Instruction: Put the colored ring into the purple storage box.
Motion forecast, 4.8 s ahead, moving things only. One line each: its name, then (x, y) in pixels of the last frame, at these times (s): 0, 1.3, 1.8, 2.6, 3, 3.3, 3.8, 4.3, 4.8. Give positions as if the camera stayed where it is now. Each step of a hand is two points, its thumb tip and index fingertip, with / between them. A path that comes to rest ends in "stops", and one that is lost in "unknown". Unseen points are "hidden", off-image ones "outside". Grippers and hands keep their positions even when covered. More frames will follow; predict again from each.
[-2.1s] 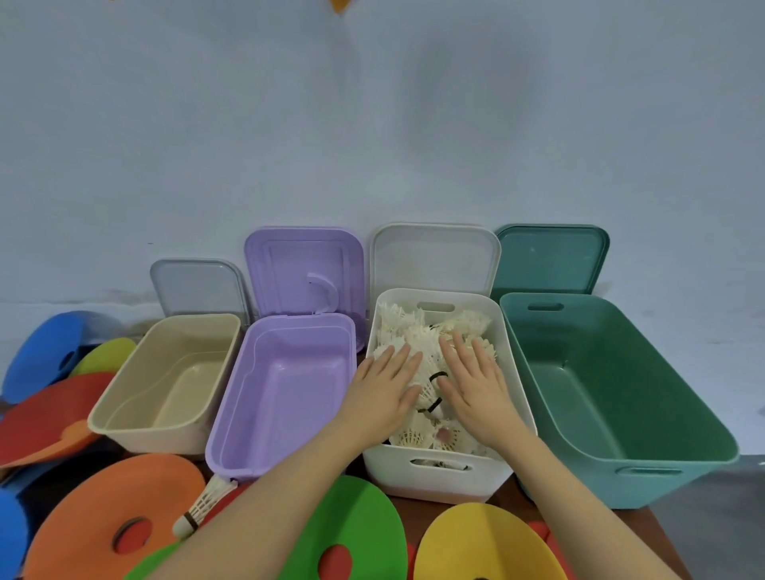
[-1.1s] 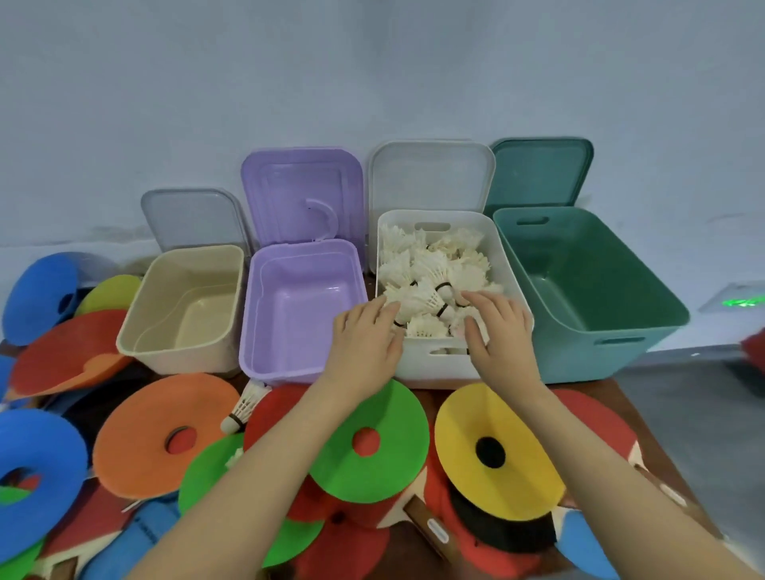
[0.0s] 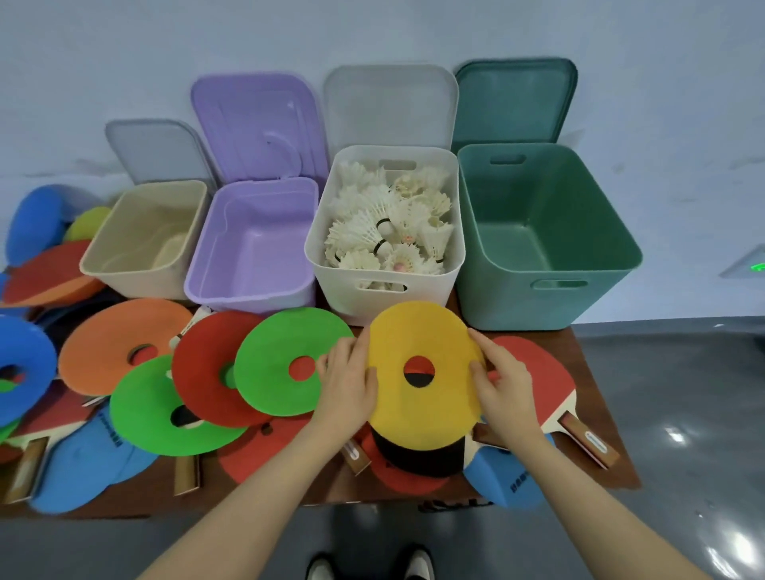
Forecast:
yellow ring: (422, 374) (312, 399) (316, 403) (260, 250) (274, 249) (266, 254) stops
green ring: (290, 362) (241, 350) (265, 340) (173, 186) (225, 183) hidden hidden hidden hidden
red ring: (213, 371) (213, 371) (213, 371) (213, 371) (213, 371) (213, 371) (233, 364) (236, 384) (216, 361)
green ring: (161, 410) (161, 410) (161, 410) (161, 410) (161, 410) (161, 410) (161, 410) (154, 424) (143, 391)
left hand: (368, 370)/(368, 326) (242, 401)/(218, 365) (249, 386)/(235, 341) (184, 242)/(165, 209) (215, 225)/(201, 195) (195, 227)/(199, 212) (144, 336)/(151, 310) (131, 389)/(134, 355) (120, 362)/(129, 332)
right hand: (474, 359)/(469, 327) (339, 370)/(334, 345) (336, 383)/(339, 361) (268, 201)/(270, 177) (281, 200)/(284, 191) (258, 215)/(266, 208) (260, 342)/(277, 328) (283, 383)/(287, 373) (285, 366)/(290, 357)

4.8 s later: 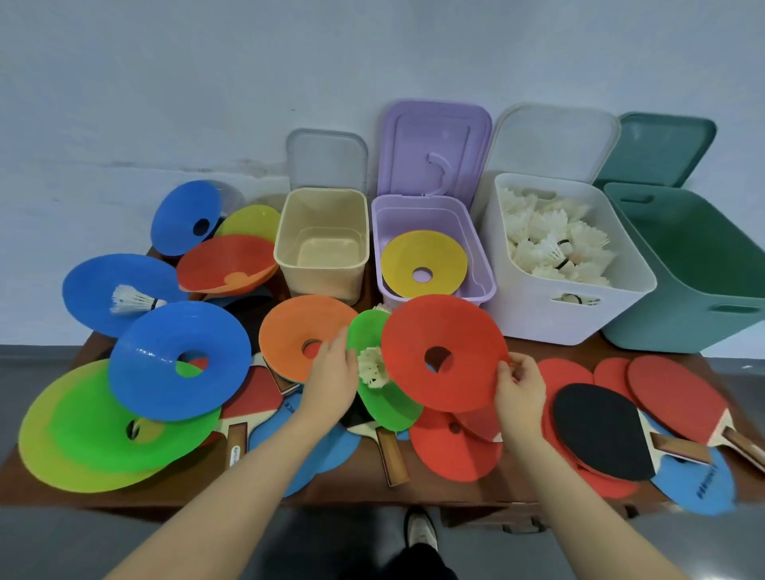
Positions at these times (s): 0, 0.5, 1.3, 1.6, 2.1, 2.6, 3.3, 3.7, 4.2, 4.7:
red ring: (443, 354) (462, 364) (442, 374) (434, 372) (412, 368) (324, 330) (324, 348) (337, 379) (335, 369) (331, 369)
green ring: (380, 377) (387, 352) (394, 334) (393, 327) (405, 436) (301, 392) (300, 401) hidden hidden hidden
orange ring: (304, 337) (304, 337) (304, 337) (304, 337) (304, 337) (304, 337) (315, 355) (330, 391) (327, 429) (328, 378)
white shuttlecock: (384, 322) (384, 322) (384, 322) (384, 322) (384, 322) (384, 322) (384, 322) (384, 322) (403, 347) (423, 353)
white shuttlecock: (373, 367) (510, 349) stops
left hand: (352, 348)/(351, 321) (359, 334)/(363, 311) (399, 368)/(365, 333) (396, 366)/(379, 328) (362, 368)/(351, 334) (276, 319)/(272, 289) (278, 320)/(274, 291) (288, 358)/(278, 325) (291, 347)/(281, 314) (286, 357)/(268, 323)
right hand: (506, 363)/(503, 356) (526, 358)/(521, 350) (490, 359)/(487, 346) (483, 364)/(473, 349) (461, 368)/(457, 340) (368, 343)/(367, 316) (365, 362)/(374, 345) (393, 363)/(409, 346) (408, 356)/(415, 335) (373, 364)/(369, 337)

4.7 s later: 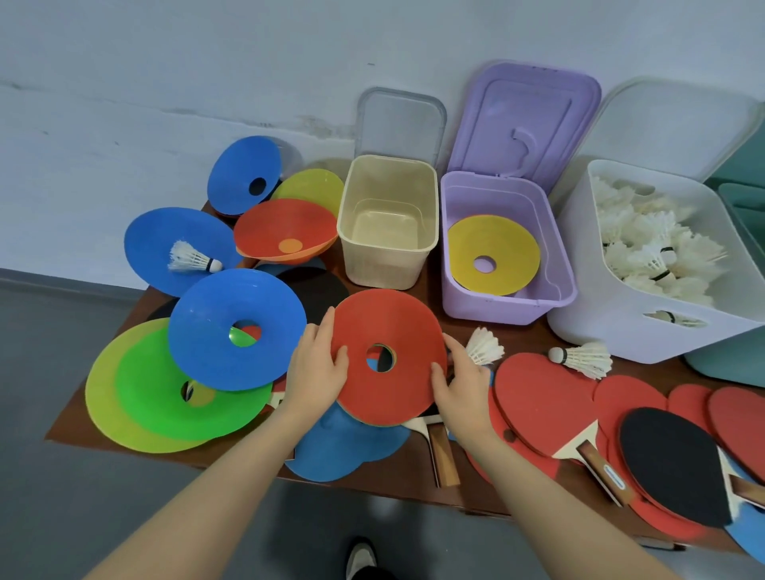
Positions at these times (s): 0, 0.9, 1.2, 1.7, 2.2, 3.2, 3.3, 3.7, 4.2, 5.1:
red ring: (385, 356) (499, 235) (489, 248) (497, 246) (497, 246) (497, 246) (497, 246) (497, 246) (497, 246) hidden
blue ring: (237, 329) (237, 329) (237, 329) (237, 329) (237, 329) (211, 394) (205, 393) (202, 391) (334, 311) (483, 260)
green ring: (173, 392) (173, 392) (173, 392) (173, 392) (173, 392) (150, 350) (148, 346) (204, 390) (328, 303) (505, 197)
yellow-green ring: (105, 401) (105, 401) (105, 401) (105, 401) (105, 401) (129, 440) (120, 443) (114, 447) (293, 228) (512, 185)
left hand: (344, 341)/(329, 302) (478, 211)/(468, 173) (472, 218)/(467, 188) (393, 220)/(388, 206) (208, 314)/(201, 283) (144, 355)/(124, 323) (141, 359)/(120, 324) (142, 360)/(133, 323) (275, 284)/(269, 242) (474, 195)/(476, 169)
right hand: (436, 361)/(434, 331) (560, 224)/(554, 203) (534, 245)/(538, 220) (471, 230)/(467, 215) (316, 309)/(329, 288) (252, 372)/(256, 353) (242, 370)/(250, 341) (234, 367)/(240, 331) (368, 295)/(370, 251) (533, 232)/(544, 213)

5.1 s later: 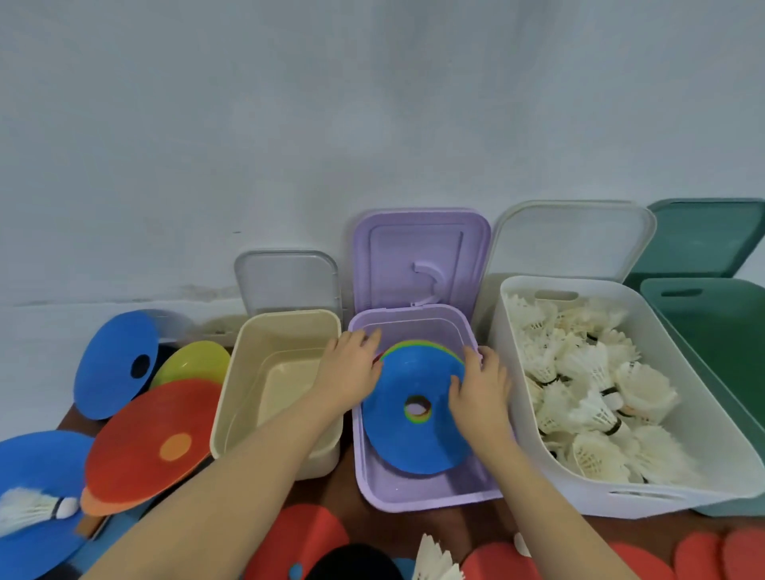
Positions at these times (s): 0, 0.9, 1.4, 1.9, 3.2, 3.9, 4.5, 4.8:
blue ring: (416, 409) (439, 394) stops
blue ring: (38, 496) (38, 496) (33, 502) outside outside outside outside outside
red and orange rings: (153, 445) (153, 445) (153, 445) (153, 445) (153, 445) (115, 485) (26, 577) (109, 567)
white shuttlecock: (33, 508) (33, 508) (33, 508) (24, 515) (304, 509) stops
left hand: (381, 354)/(379, 320) (72, 471)/(97, 431) outside outside outside outside outside outside/(13, 564)
right hand: (458, 383)/(466, 356) (163, 468)/(179, 441) outside/(1, 488) outside (150, 551)/(163, 498) (75, 558)/(76, 550) outside (139, 556)/(187, 510)

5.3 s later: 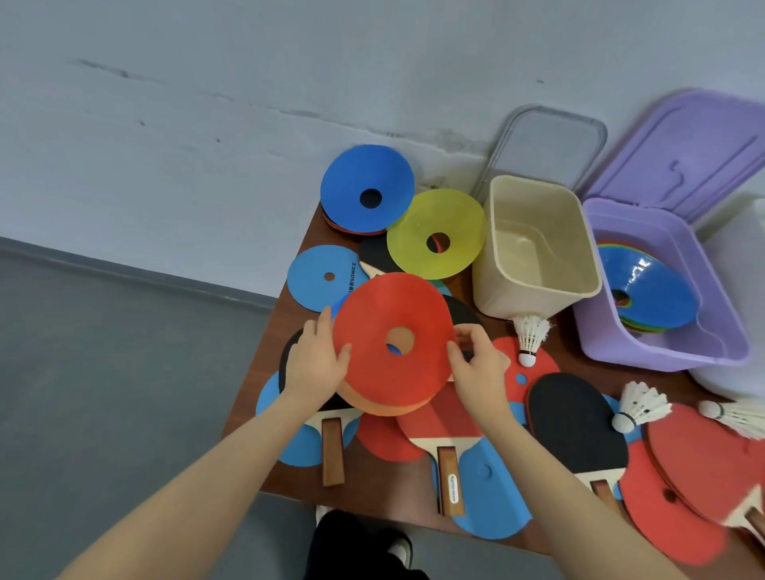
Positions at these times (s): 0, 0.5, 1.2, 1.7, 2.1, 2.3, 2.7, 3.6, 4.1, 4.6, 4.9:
blue ring: (338, 309) (368, 290) (509, 157) (649, 187) (644, 226) (686, 307) stops
red and orange rings: (394, 342) (383, 358) (522, 244) (656, 257) (638, 273) (636, 282) stops
blue ring: (367, 189) (367, 189) (367, 189) (367, 189) (367, 189) (367, 189) (367, 189) (368, 190) (367, 187) (377, 235) (397, 284)
yellow-green ring: (436, 234) (436, 234) (436, 234) (436, 234) (436, 234) (436, 234) (436, 234) (436, 229) (430, 219) (416, 278) (393, 337)
left hand: (349, 340)/(327, 305) (341, 348)/(326, 304) (473, 214)/(464, 164) (630, 232)/(627, 189) (621, 230)/(615, 203) (588, 215)/(584, 186) (462, 209)/(454, 181) (352, 218)/(333, 200) (334, 202)/(330, 178) (324, 236)/(327, 199) (346, 286)/(352, 260)
right hand: (449, 341)/(445, 333) (431, 354)/(431, 328) (589, 242)/(597, 217) (720, 254)/(724, 239) (691, 264)/(688, 250) (659, 247)/(659, 229) (531, 220)/(525, 207) (446, 265)/(459, 250) (457, 248)/(462, 226) (456, 260)/(464, 235) (439, 291)/(446, 272)

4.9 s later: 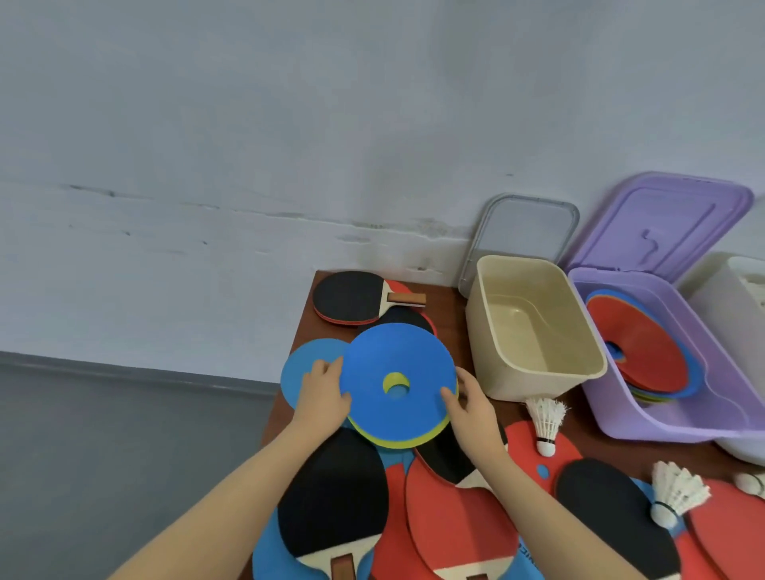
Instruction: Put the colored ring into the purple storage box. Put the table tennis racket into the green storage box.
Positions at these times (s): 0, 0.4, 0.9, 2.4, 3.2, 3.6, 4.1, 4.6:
blue ring: (398, 381) (406, 395) (484, 332) (646, 335) stops
yellow-green ring: (400, 444) (402, 452) (485, 333) hidden hidden hidden hidden hidden
white shuttlecock: (677, 491) (677, 491) (677, 491) (677, 491) (667, 508) (683, 504) outside outside
white shuttlecock: (546, 425) (546, 425) (546, 425) (546, 425) (568, 433) (590, 446) outside outside
left hand: (345, 390)/(348, 360) (368, 383)/(363, 354) (438, 319)/(441, 282) (642, 419)/(621, 397) (578, 443)/(564, 403) (612, 461)/(581, 422) outside/(760, 339) outside
right hand: (444, 388)/(448, 365) (451, 413)/(456, 374) (545, 355)/(554, 315) (753, 459)/(729, 448) (673, 511)/(653, 477) (703, 513)/(679, 487) outside outside

